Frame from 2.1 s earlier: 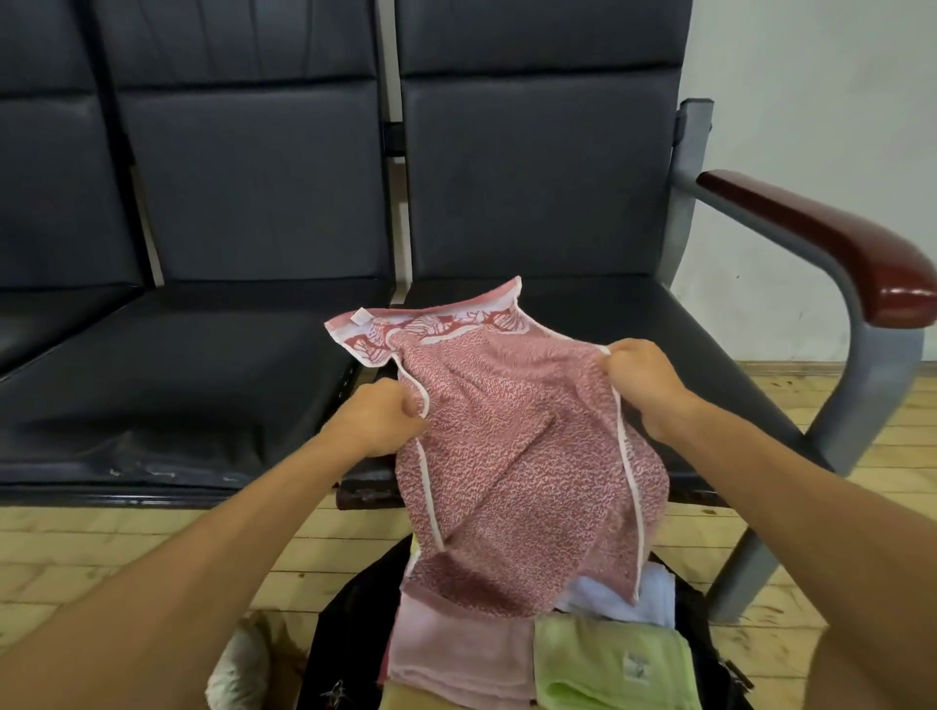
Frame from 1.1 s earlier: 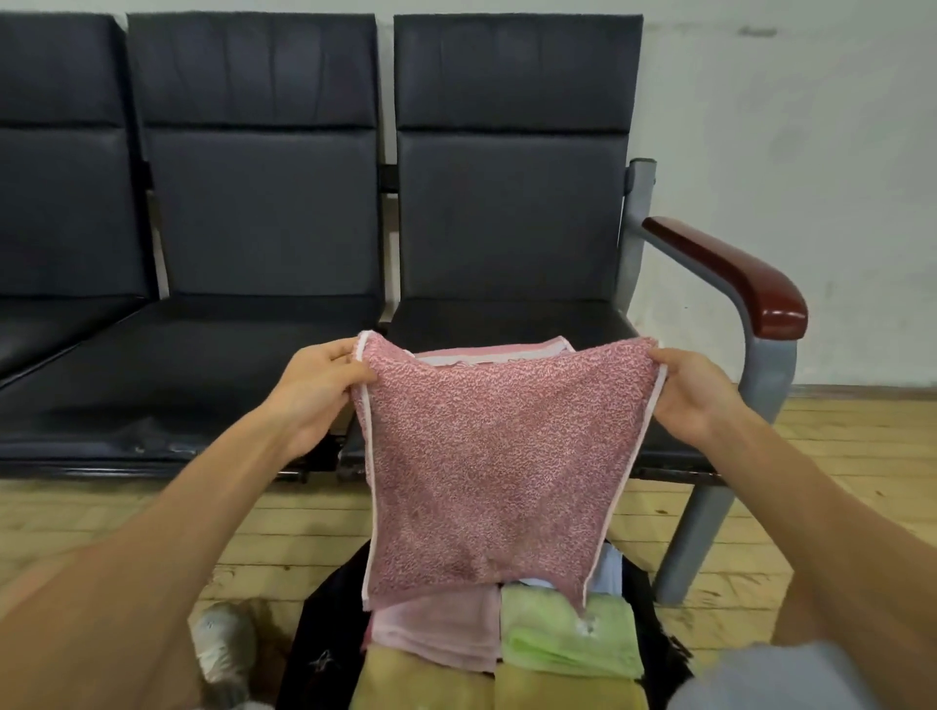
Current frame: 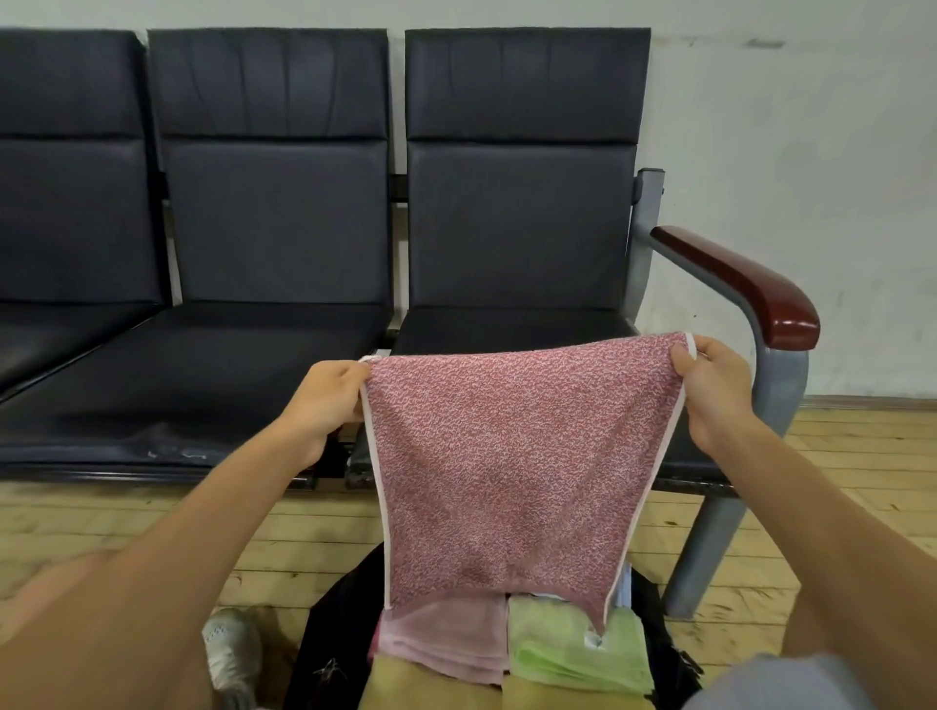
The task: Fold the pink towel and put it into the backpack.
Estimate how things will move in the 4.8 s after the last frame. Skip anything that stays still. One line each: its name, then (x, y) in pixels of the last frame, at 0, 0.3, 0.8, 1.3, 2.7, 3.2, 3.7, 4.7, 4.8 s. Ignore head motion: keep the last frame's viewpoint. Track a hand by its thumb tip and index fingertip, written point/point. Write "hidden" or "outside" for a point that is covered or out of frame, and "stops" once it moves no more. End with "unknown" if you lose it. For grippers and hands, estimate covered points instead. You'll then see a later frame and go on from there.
pink patterned towel: (517, 468) (504, 462) (503, 472) (508, 469) (516, 435) (501, 465) (504, 471) (513, 455) (511, 441)
left hand: (368, 368)/(383, 394) (357, 342)/(382, 359) (369, 371)/(387, 352) (366, 360)/(365, 368) (363, 340)/(369, 337) (355, 338)/(360, 342) (348, 341)/(353, 333) (363, 337)/(365, 338) (363, 320)/(367, 319)
right hand: (678, 343)/(672, 334) (671, 348)/(674, 341) (625, 426)/(624, 388) (649, 365)/(649, 391) (681, 341)/(672, 342) (666, 351)/(660, 356) (666, 352)/(654, 352) (671, 338)/(667, 335) (664, 320)/(649, 317)

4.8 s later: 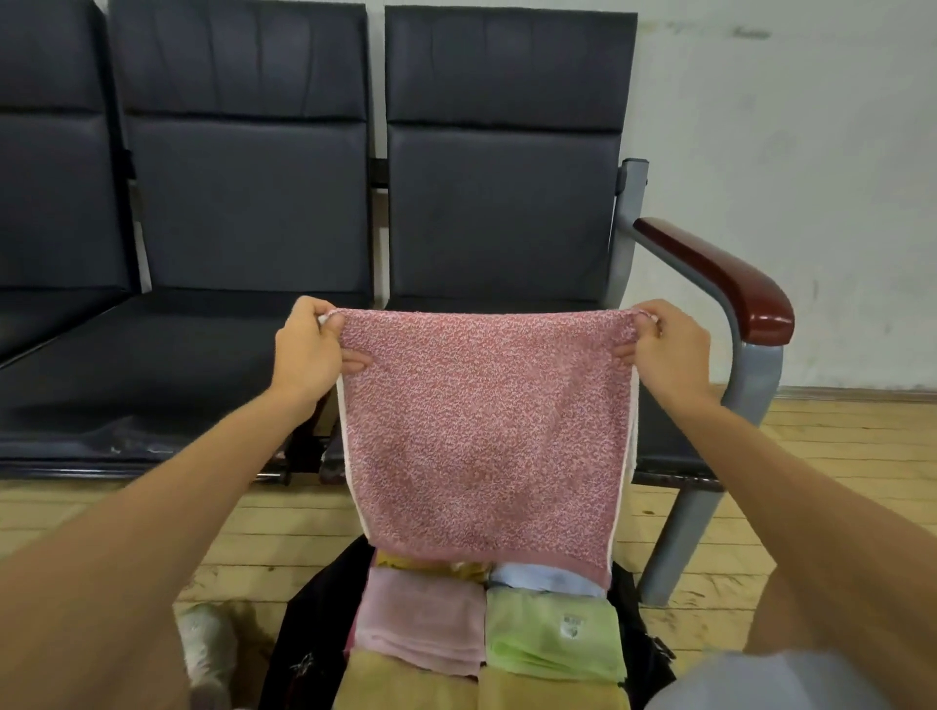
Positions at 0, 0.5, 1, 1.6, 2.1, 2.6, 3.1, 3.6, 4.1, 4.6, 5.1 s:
pink patterned towel: (488, 436) (494, 379) (497, 388) (493, 401) (490, 404) (452, 417) (502, 437) (493, 426) (493, 403) (496, 376) (497, 398)
left hand: (337, 312)/(340, 312) (389, 281)/(396, 284) (371, 327)/(378, 331) (380, 398)/(382, 400) (393, 400)/(387, 407) (393, 321)/(398, 327) (535, 398)/(534, 401) (451, 378)/(447, 379) (452, 385)/(446, 390) (457, 369)/(454, 318) (451, 398)/(448, 365)
right hand: (643, 315)/(628, 312) (616, 276)/(604, 277) (618, 325)/(605, 327) (603, 409)/(611, 427) (585, 407)/(606, 412) (544, 409)/(540, 420) (540, 417)/(537, 423) (548, 371)/(536, 413) (534, 389)/(527, 397) (531, 381)/(534, 337) (529, 399)/(539, 372)

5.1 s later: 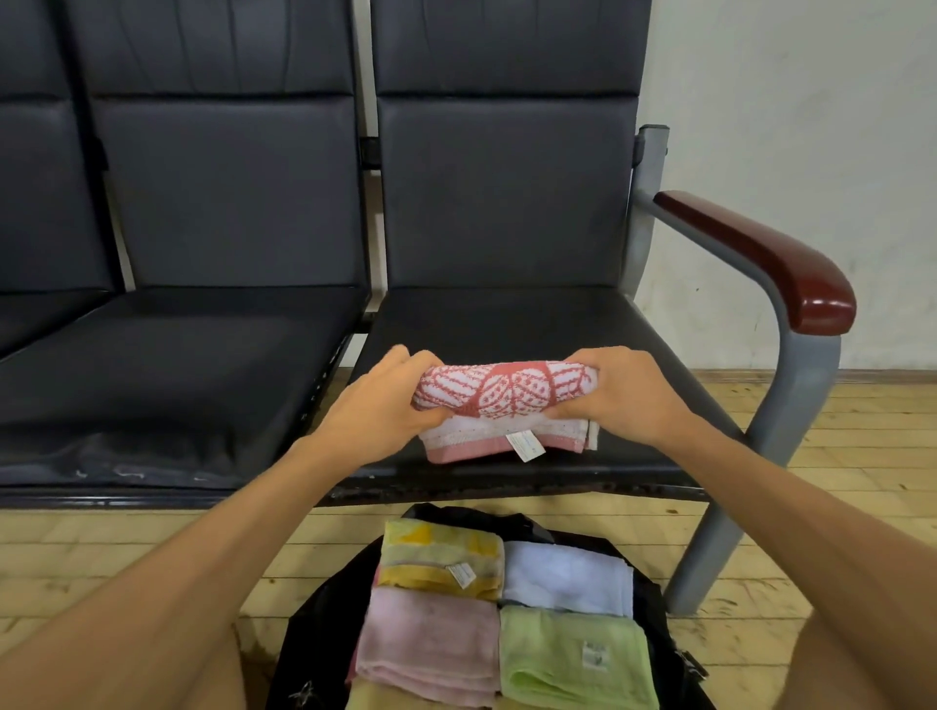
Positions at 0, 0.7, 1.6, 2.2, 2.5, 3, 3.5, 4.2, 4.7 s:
pink patterned towel: (507, 407) (506, 392) (438, 694) outside outside outside outside outside outside
black zippered bag: (483, 622) (483, 622) (483, 622) (483, 622) (483, 622) outside outside outside outside
left hand: (453, 408)/(448, 369) (465, 375)/(473, 379) outside/(406, 674) outside/(362, 667) outside/(368, 670) outside/(333, 706) outside/(323, 707) outside outside
right hand: (544, 407)/(554, 375) (554, 350)/(548, 353) outside outside outside outside outside outside outside

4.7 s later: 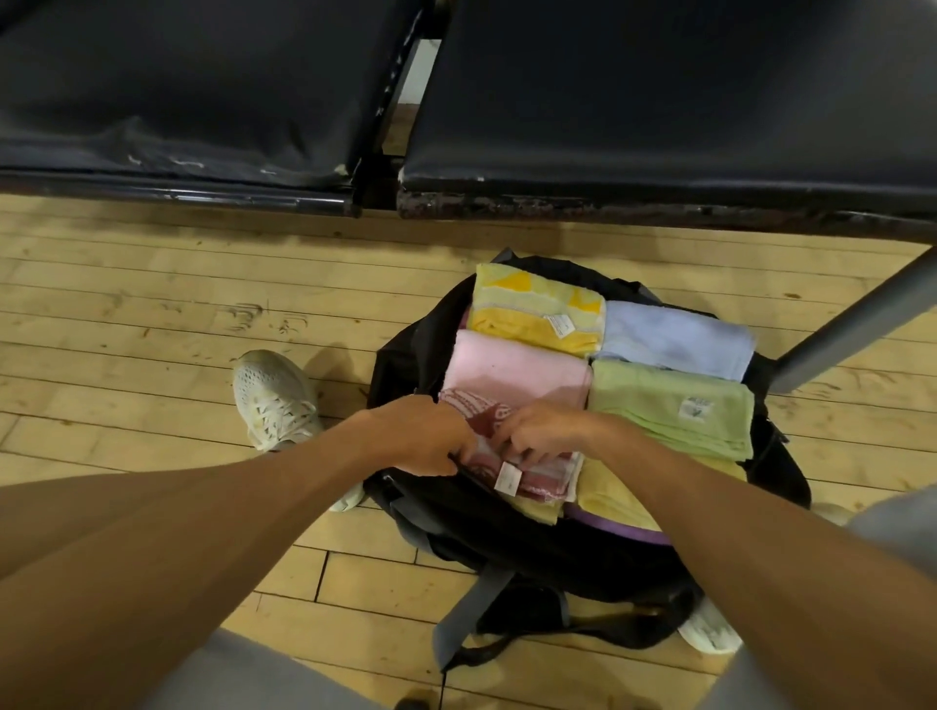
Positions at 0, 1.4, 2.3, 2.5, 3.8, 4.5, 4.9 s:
pink patterned towel: (512, 461) hidden hidden hidden hidden (527, 422) (527, 422)
black zippered bag: (578, 483) (562, 491) (567, 466) (568, 467) (573, 456) (564, 449) (565, 437)
left hand: (463, 465)/(458, 465) (606, 503)/(612, 504) (681, 486)/(702, 482) (659, 442)/(668, 438) (535, 338)/(551, 343) (449, 299)/(444, 304) (428, 294)/(428, 282)
right hand: (517, 449)/(499, 455) (648, 477)/(649, 484) (765, 455)/(749, 460) (789, 474)/(734, 463) (727, 397)/(707, 377) (507, 304)/(504, 274) (512, 319)/(511, 291)

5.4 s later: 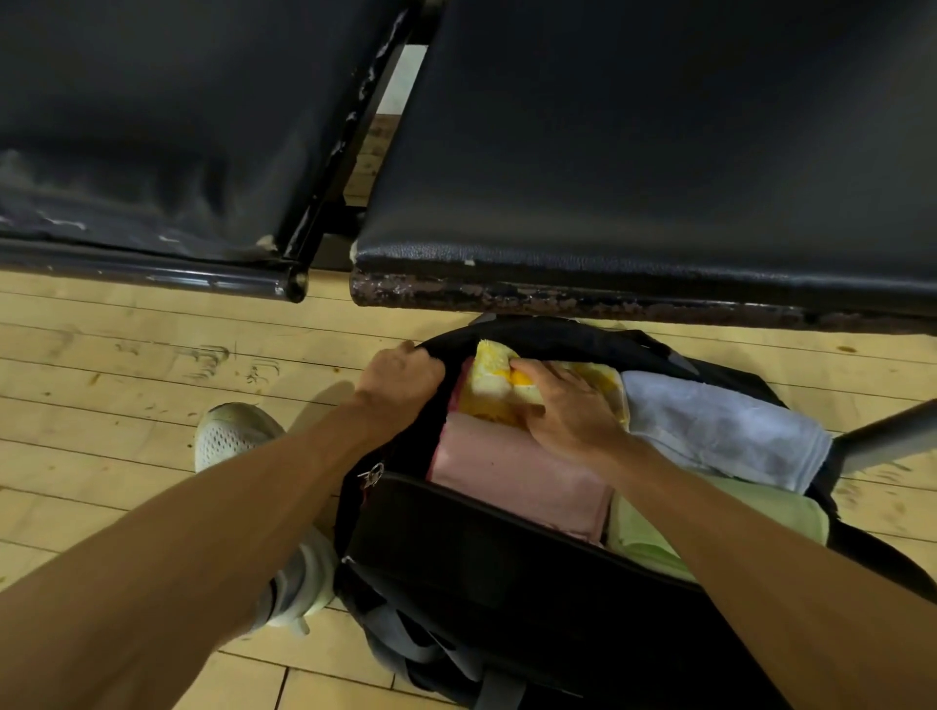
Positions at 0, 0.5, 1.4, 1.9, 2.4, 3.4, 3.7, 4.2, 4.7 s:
black zippered bag: (586, 549) (597, 556) (606, 571) (594, 555) (600, 561) (578, 547) (584, 553) (583, 550) (558, 527)
left hand: (429, 371)/(430, 363) (466, 353)/(473, 330) (534, 380)/(530, 374) (590, 366)/(593, 360) (615, 309)/(608, 313) (735, 386)/(722, 394) (767, 399)/(752, 405) (782, 484)/(779, 499) outside/(907, 635)
right hand: (523, 402)/(512, 356) (514, 415)/(504, 367) (538, 475)/(533, 422) (680, 469)/(664, 407) (647, 470)/(652, 409) (698, 489)/(733, 435) (699, 492)/(727, 438) outside/(919, 522) (881, 556)/(833, 511)

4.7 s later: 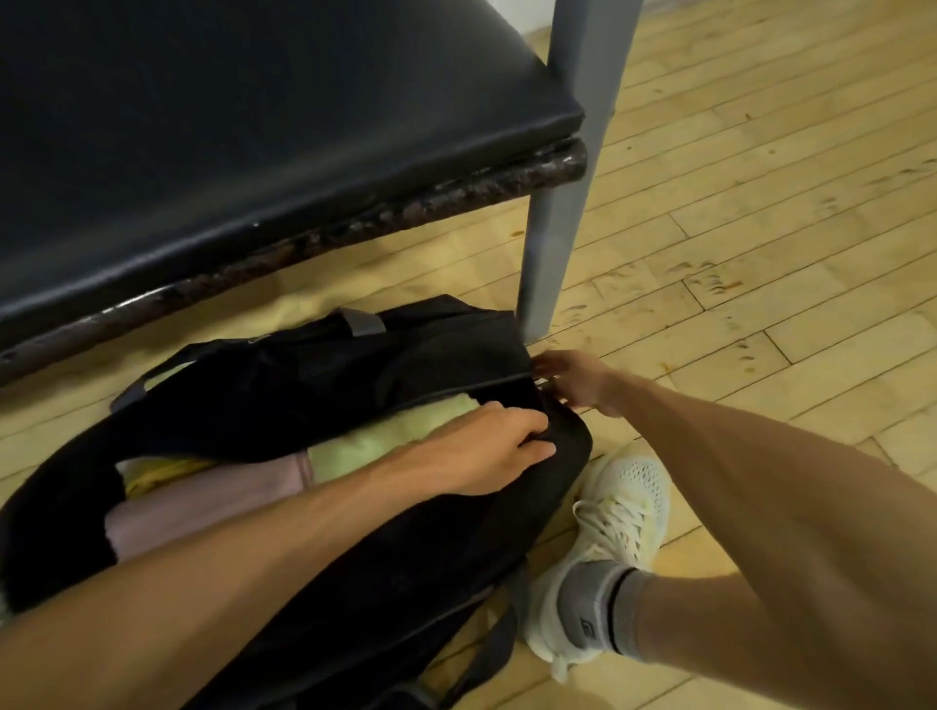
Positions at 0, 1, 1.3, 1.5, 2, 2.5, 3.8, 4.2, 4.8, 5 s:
black zippered bag: (300, 527) (307, 523) (315, 510) (324, 504) (316, 505) (315, 518) (295, 562) (291, 563) (277, 573) (264, 584)
left hand: (555, 442)/(520, 456) (557, 391)/(550, 365) (554, 379)/(554, 368) (547, 354)/(550, 369) (506, 367)/(514, 357) (517, 368)/(519, 365) (408, 425)/(419, 437) (387, 440)/(403, 456) (161, 538)/(161, 555) (79, 569)/(89, 582)
right hand: (559, 388)/(527, 372) (576, 367)/(565, 376) (556, 372)/(552, 376) (557, 375)/(548, 379) (514, 351)/(521, 384) (524, 368)/(534, 373) (449, 459)/(436, 408) (469, 416)/(459, 400) (438, 406)/(446, 384) (336, 443)/(336, 402)

